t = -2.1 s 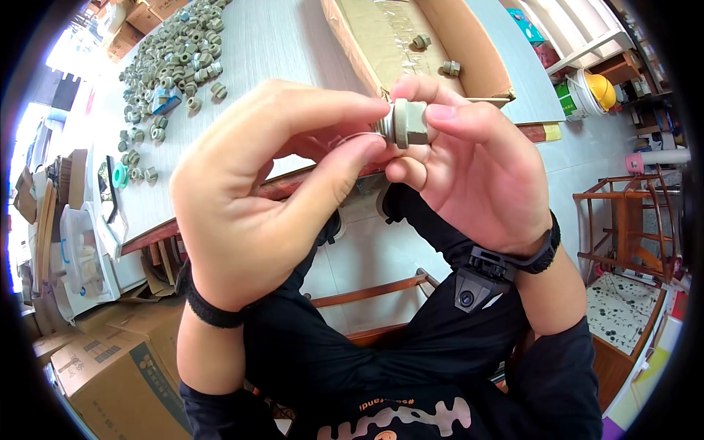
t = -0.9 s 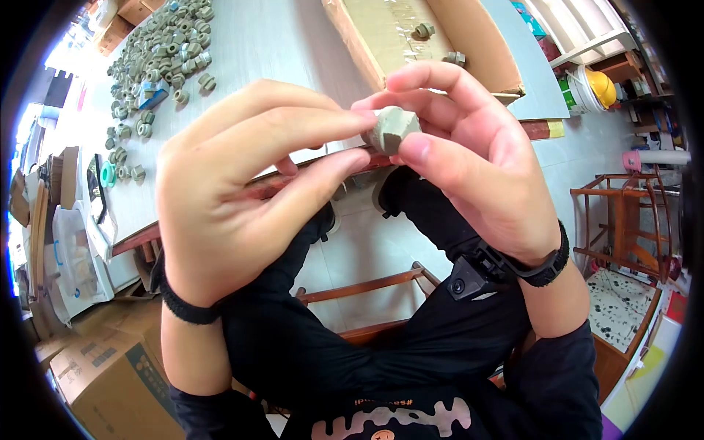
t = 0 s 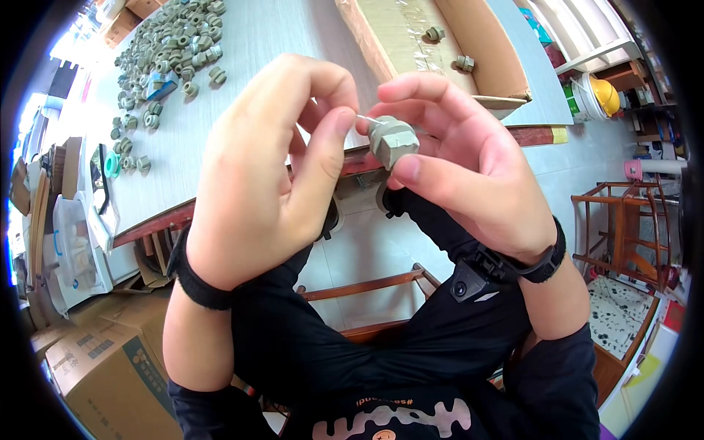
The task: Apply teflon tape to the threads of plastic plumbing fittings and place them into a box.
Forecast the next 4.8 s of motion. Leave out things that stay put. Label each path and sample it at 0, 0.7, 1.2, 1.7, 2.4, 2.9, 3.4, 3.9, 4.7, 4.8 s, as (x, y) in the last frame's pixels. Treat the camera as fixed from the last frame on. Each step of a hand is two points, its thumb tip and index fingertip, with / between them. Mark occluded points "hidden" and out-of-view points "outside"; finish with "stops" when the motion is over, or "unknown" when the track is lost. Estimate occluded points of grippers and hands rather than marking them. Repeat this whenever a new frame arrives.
grey threaded plastic plug: (393, 141) (370, 136) (366, 148) (375, 143) (409, 101) (418, 90) (516, 22) (555, 26) (444, 3) (445, 5)
thin white strip: (365, 118) (322, 114) (286, 99) (215, 76) (257, 121) (257, 121) (257, 121) (257, 121) hidden hidden
left hand: (338, 111)/(339, 107) (266, 57)/(292, 53) (218, 53)/(254, 38) (151, 68)/(182, 34) (275, 83)/(276, 71) (268, 61)/(267, 64) (252, 83)/(256, 78) (237, 62)/(238, 64) (445, 8)/outside (443, 7)/outside
right hand: (410, 164)/(381, 93) (391, 152)/(358, 105) (369, 173)/(357, 114) (380, 172)/(374, 111) (458, 101)/(387, 67) (458, 68)/(403, 63) (544, 22)/(511, 14) (563, 20)/(549, 15) outside/(466, 5) outside/(468, 3)

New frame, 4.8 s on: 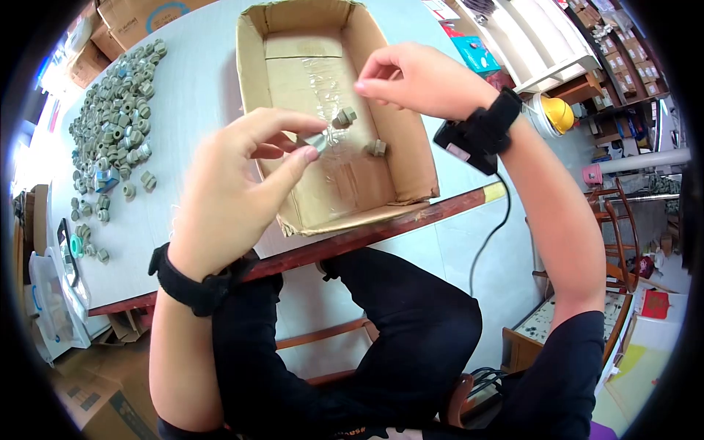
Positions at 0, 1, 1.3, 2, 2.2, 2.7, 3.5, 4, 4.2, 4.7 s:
grey threaded plastic plug: (312, 143) (287, 129) (259, 128) (271, 141) (274, 144) (281, 138) (297, 170) (300, 200) stops
grey threaded plastic plug: (375, 147) (331, 119) (308, 163) (306, 215) stops
left hand: (307, 150)/(318, 127) (286, 132)/(285, 119) (260, 128)/(260, 110) (262, 144)/(270, 121) (263, 148)/(271, 121) (270, 157)/(273, 99) (250, 117)/(255, 90) (238, 107)/(247, 93) unknown
right hand: (358, 91)/(371, 89) (343, 123)/(337, 110) (308, 164)/(319, 155) (307, 208)/(318, 207) (309, 214)/(317, 211) (304, 127)/(305, 130) (304, 172)/(307, 163) (307, 194)/(306, 186) (306, 195)/(307, 187) (307, 104)/(313, 95)

